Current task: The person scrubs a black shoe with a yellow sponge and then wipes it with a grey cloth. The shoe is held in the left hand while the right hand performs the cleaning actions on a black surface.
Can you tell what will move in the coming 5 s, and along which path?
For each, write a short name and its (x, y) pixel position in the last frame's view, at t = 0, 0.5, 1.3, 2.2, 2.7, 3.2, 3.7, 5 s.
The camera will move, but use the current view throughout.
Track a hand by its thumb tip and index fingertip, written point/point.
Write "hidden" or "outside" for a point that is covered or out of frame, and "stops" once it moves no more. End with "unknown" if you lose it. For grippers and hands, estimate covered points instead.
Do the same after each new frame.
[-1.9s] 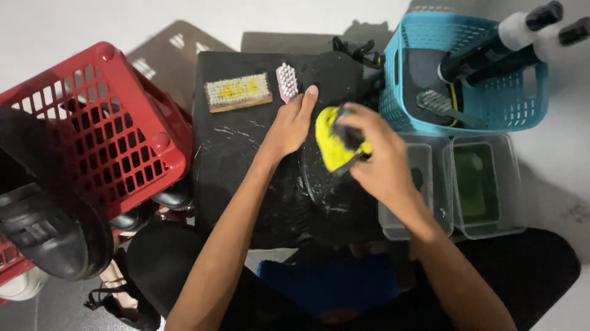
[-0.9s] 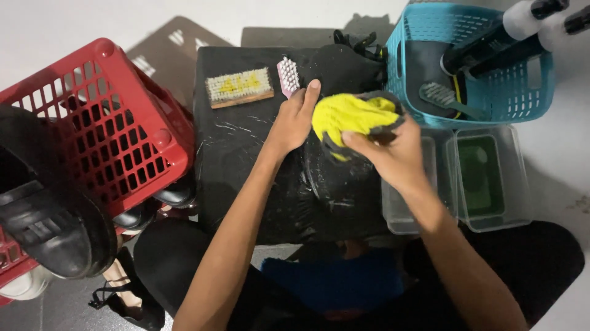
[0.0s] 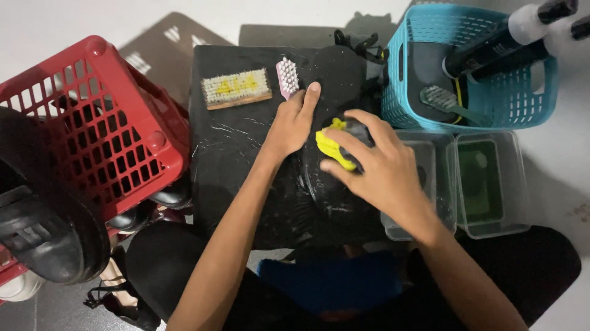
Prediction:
yellow and grey cloth: (341, 143) (366, 178) (350, 139) (335, 136) (335, 137) (348, 161) (343, 162) (354, 176)
black shoe: (332, 124) (334, 132) (334, 124) (335, 111) (336, 108) (334, 125) (335, 129) (334, 131)
left hand: (316, 86)/(305, 116) (313, 87)/(313, 118) (314, 86)/(316, 112) (314, 87)/(305, 119) (316, 88)/(303, 119) (315, 89)/(304, 116) (315, 91)/(312, 113) (331, 100)/(323, 115)
right hand: (325, 166)/(331, 133) (360, 190)/(364, 175) (337, 155)/(344, 127) (281, 179)/(324, 128) (274, 182)/(323, 129) (335, 176)/(336, 151) (336, 175)/(328, 156) (347, 197)/(341, 152)

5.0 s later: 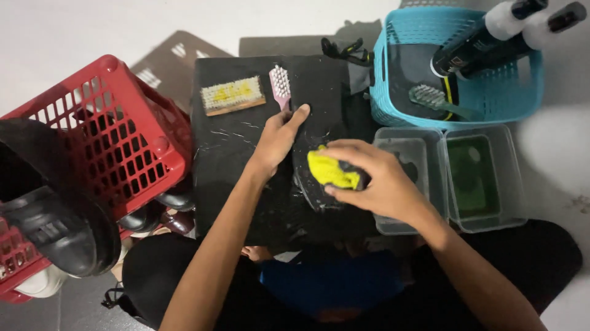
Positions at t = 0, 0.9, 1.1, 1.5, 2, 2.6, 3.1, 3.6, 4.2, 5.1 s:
yellow and grey cloth: (336, 171) (336, 172) (312, 212) (333, 146) (353, 146) (319, 171) (327, 154) (300, 216) (340, 167) (358, 151)
left hand: (313, 102)/(311, 117) (320, 94)/(318, 103) (310, 95)/(309, 106) (306, 97)/(309, 111) (306, 95)/(298, 118) (305, 96)/(300, 118) (306, 95)/(311, 113) stops
right hand: (330, 192)/(322, 149) (326, 191)/(338, 162) (311, 235)/(300, 196) (317, 161)/(349, 140) (341, 161)/(360, 133) (317, 189)/(307, 171) (313, 179)/(315, 144) (303, 236)/(286, 221) (332, 188)/(322, 165) (347, 170)/(338, 155)

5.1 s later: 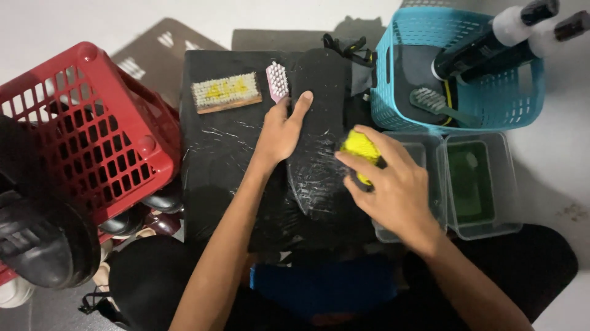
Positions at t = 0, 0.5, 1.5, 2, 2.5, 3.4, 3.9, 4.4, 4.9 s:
yellow and grey cloth: (361, 155) (365, 157) (350, 149) (316, 193) (356, 150) (318, 179) (335, 175) (297, 204) (290, 231)
left hand: (309, 95)/(307, 113) (308, 97)/(306, 115) (308, 96)/(292, 121) (307, 98)/(305, 120) (305, 99)/(304, 118) (309, 98)/(290, 122) (305, 99)/(305, 118) stops
right hand: (349, 175)/(341, 159) (355, 178)/(351, 169) (337, 166)/(341, 140) (311, 228)/(302, 194) (344, 172)/(337, 146) (305, 218)/(304, 180) (321, 184)/(330, 178) (296, 224)/(302, 214) (283, 247)/(293, 234)

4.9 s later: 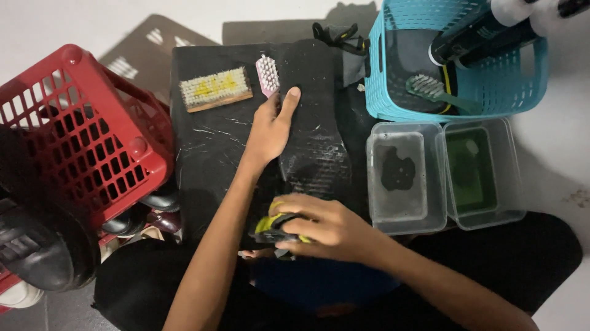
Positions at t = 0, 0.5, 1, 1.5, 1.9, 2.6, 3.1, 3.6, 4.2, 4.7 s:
yellow and grey cloth: (279, 230) (316, 192) (320, 188) (308, 177) (321, 175) (326, 189) (317, 183) (322, 176) (323, 178) (330, 179)
right hand: (273, 247)/(282, 233) (314, 191)/(298, 176) (304, 214)/(299, 203) (288, 202)/(285, 187) (306, 193)/(304, 185) (323, 211)/(313, 210) (305, 195)/(301, 188) (319, 192)/(308, 178) (316, 186)/(303, 174) (328, 200)/(319, 200)

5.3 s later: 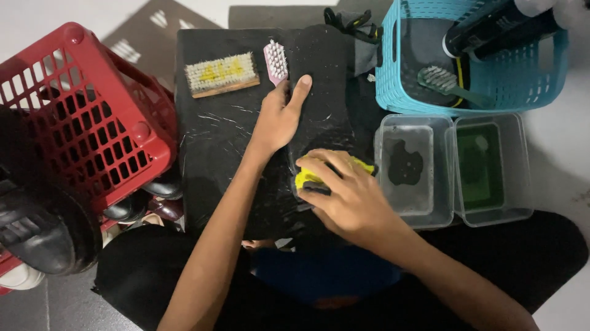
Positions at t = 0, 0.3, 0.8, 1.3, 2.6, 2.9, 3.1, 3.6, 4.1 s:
yellow and grey cloth: (323, 177) (341, 171) (320, 168) (318, 166) (305, 175) (305, 175) (334, 152) (325, 148) (324, 143)
left hand: (309, 79)/(289, 104) (308, 79)/(290, 105) (308, 79)/(286, 106) (307, 78)/(292, 106) (304, 81)/(303, 106) (306, 81)/(305, 106) (306, 82)/(304, 101) (308, 76)/(308, 97) (306, 78)/(301, 103)
right hand: (310, 199)/(303, 192) (338, 193)/(332, 176) (319, 167)/(313, 153) (292, 215)/(303, 143) (292, 190)/(286, 169) (292, 194)/(281, 170) (323, 171)/(312, 145) (307, 169)/(307, 129) (309, 170)/(315, 125)

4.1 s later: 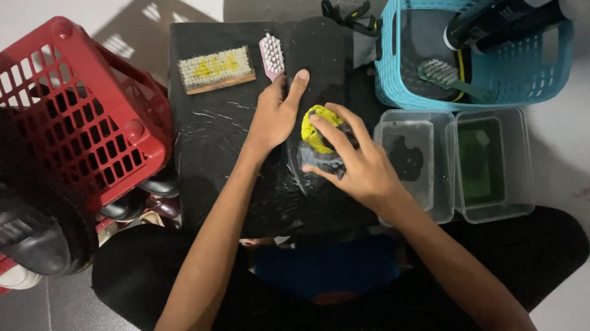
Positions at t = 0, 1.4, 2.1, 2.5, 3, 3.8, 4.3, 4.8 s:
yellow and grey cloth: (323, 140) (321, 147) (321, 148) (329, 147) (314, 166) (338, 201) (328, 195) (358, 149)
black shoe: (320, 102) (319, 104) (318, 103) (319, 105) (319, 106) (319, 110) (320, 114) (322, 116)
left hand: (303, 73)/(299, 98) (304, 72)/(287, 99) (304, 71)/(288, 99) (305, 72)/(285, 100) (304, 73)/(287, 100) (304, 72)/(292, 100) (306, 70)/(294, 98) (306, 70)/(301, 83)
right hand: (307, 167)/(313, 121) (323, 164)/(313, 132) (305, 169)/(315, 129) (327, 176)/(321, 135) (313, 191)/(303, 156) (364, 221)/(317, 202) (339, 211)/(317, 192) (348, 175)/(352, 134)

